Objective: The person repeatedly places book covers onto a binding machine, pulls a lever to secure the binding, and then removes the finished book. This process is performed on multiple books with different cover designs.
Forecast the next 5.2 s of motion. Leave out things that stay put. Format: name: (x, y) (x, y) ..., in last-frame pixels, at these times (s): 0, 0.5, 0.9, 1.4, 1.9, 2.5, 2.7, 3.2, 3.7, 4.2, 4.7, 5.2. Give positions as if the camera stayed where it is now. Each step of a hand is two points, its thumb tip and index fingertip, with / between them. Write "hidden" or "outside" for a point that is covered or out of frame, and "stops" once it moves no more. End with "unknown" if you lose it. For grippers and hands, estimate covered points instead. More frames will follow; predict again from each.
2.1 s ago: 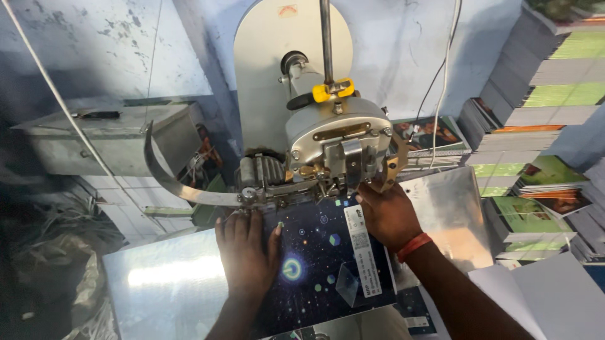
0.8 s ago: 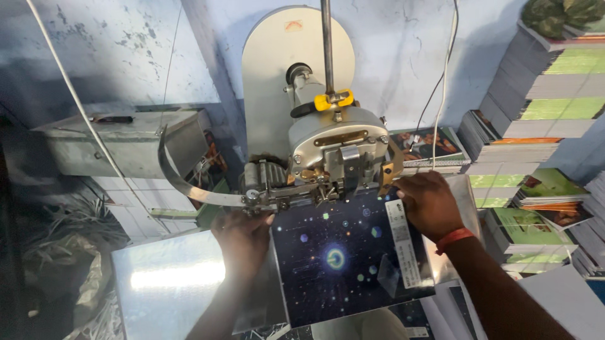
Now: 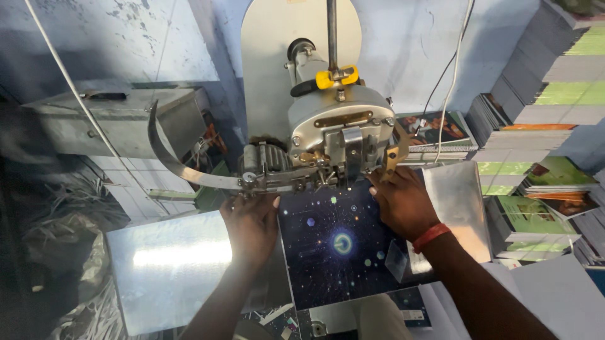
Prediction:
dark blue space-themed notebook: (357, 244) (394, 238) (395, 237) (393, 235) (406, 235) (598, 161) (589, 241) hidden hidden hidden hidden hidden
left hand: (274, 204)/(276, 192) (318, 208)/(309, 193) (320, 206)/(309, 191) (319, 204)/(311, 188) (315, 214)/(304, 191) (314, 206)/(304, 192) (312, 209)/(303, 194) (309, 210)/(297, 192) (316, 207)/(304, 184) (255, 276)/(256, 243) outside outside
right hand: (374, 191)/(367, 175) (411, 186)/(405, 171) (414, 182)/(406, 169) (411, 183)/(405, 167) (397, 204)/(402, 170) outside outside (431, 174)/(431, 168) (360, 185)/(366, 184) (359, 182)/(366, 176) unknown

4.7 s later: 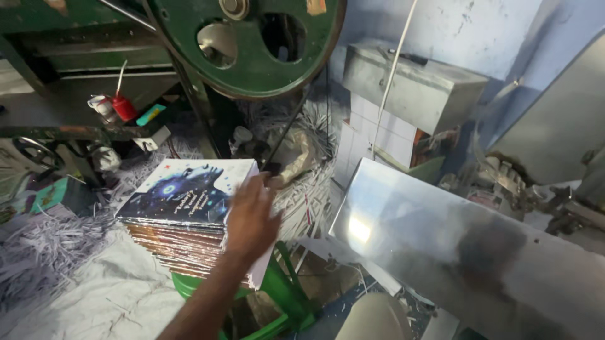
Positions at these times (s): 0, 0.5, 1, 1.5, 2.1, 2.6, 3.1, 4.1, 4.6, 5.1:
dark blue space-themed notebook: (187, 192) (192, 189) (258, 256) (332, 245) (381, 257) (358, 241) (332, 159) (400, 234) stops
left hand: (283, 214)/(276, 179) (231, 228)/(227, 212) (311, 291)/(309, 290) (328, 213)/(315, 174) (308, 216)/(313, 196) (284, 214)/(282, 196) (267, 154)/(262, 147) (357, 160)/(353, 157) (363, 166)/(357, 156) (365, 165)/(358, 153)

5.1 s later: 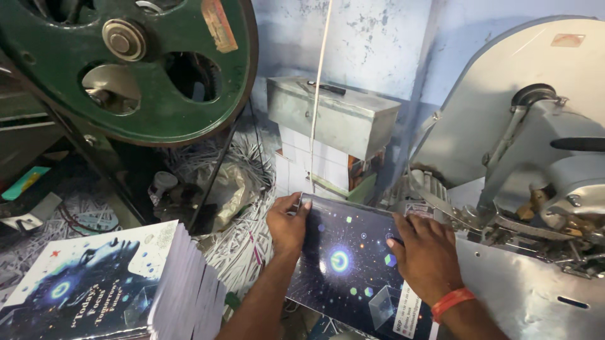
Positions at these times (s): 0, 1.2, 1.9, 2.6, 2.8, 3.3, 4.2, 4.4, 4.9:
dark blue space-themed notebook: (357, 269) (367, 271) (383, 275) (454, 302) (473, 310) (481, 317) (490, 319) (508, 321) (553, 339)
left hand: (309, 205)/(300, 193) (300, 207)/(301, 195) (353, 220)/(352, 201) (422, 239)/(418, 220) (437, 244)/(432, 226) (445, 248)/(439, 228) (441, 249)/(440, 230) (419, 233)/(423, 224) (450, 244)/(453, 231)
right hand: (391, 243)/(397, 215) (390, 246)/(398, 216) (408, 252)/(418, 218) (513, 293)/(545, 268) (555, 293)/(586, 272) (572, 285)/(582, 266) (584, 287)/(592, 269) outside outside

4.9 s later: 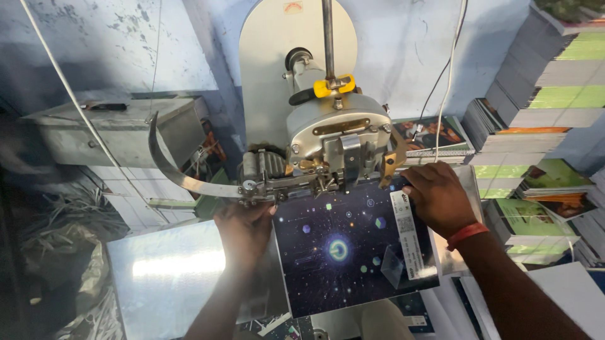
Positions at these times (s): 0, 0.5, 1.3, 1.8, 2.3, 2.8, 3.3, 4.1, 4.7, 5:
dark blue space-themed notebook: (355, 248) (356, 244) (384, 244) (384, 244) (387, 242) (476, 194) (600, 216) hidden hidden hidden
left hand: (270, 212)/(268, 200) (273, 209)/(270, 199) (301, 211)/(296, 197) (301, 209)/(297, 199) (305, 210)/(300, 198) (308, 212)/(299, 197) (309, 215)/(301, 197) (309, 213)/(299, 192) (286, 247)/(279, 216) (179, 287)/(174, 262)
right hand: (407, 188)/(405, 174) (407, 185)/(405, 173) (437, 183)/(433, 168) (438, 184)/(433, 170) (377, 209)/(374, 178) (484, 166)/(497, 155) outside (371, 194)/(370, 178) (378, 180)/(384, 174) (372, 203)/(376, 191)

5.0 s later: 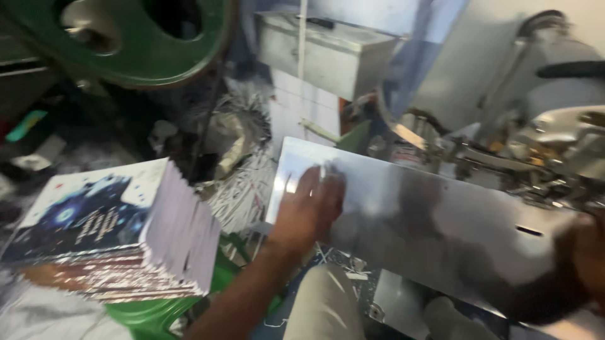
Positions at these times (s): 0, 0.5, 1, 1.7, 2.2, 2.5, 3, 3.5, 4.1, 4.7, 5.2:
dark blue space-themed notebook: (85, 212) (75, 222) (111, 247) (242, 253) (318, 228) (344, 222) (340, 218) (225, 152) (326, 204) (345, 206) (329, 202)
left hand: (329, 203)/(334, 181) (160, 252)/(128, 228) (194, 252)/(193, 248) (306, 300)/(311, 287) (315, 227)/(299, 187) (317, 234)/(310, 216) (249, 218)/(256, 203) (157, 188)/(152, 178) (269, 135)/(270, 137) (295, 144)/(288, 139) (295, 146)/(285, 137)
right hand: (558, 238)/(568, 228) (368, 270)/(363, 262) (431, 265)/(428, 249) (313, 243)/(311, 230) (420, 257)/(410, 241) (429, 253)/(432, 236) (422, 246)/(420, 212) (356, 257)/(355, 208) (394, 187)/(387, 189) (425, 205)/(438, 188) (382, 192)/(396, 158)

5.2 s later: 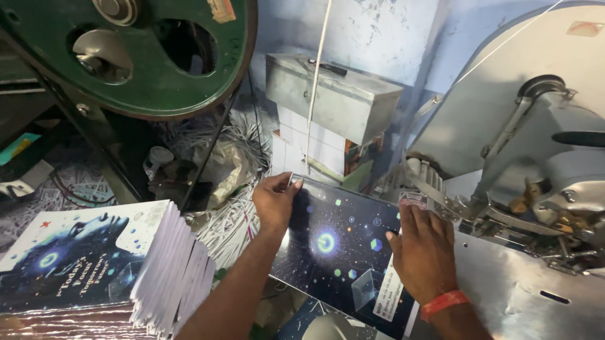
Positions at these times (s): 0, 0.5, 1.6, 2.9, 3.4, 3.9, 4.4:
dark blue space-themed notebook: (345, 255) (349, 253) (362, 247) (476, 294) (476, 293) (471, 296) (472, 296)
left hand: (300, 182)/(290, 173) (302, 181)/(291, 173) (309, 174)/(305, 172) (397, 210)/(392, 202) (387, 220)/(391, 205) (395, 205)/(397, 199) (395, 206)/(398, 198)
right hand: (389, 234)/(403, 201) (392, 235)/(402, 204) (404, 278)/(406, 243) (588, 268)/(596, 258) (603, 269)/(592, 254) (589, 266)/(588, 256) (586, 264)/(584, 252)

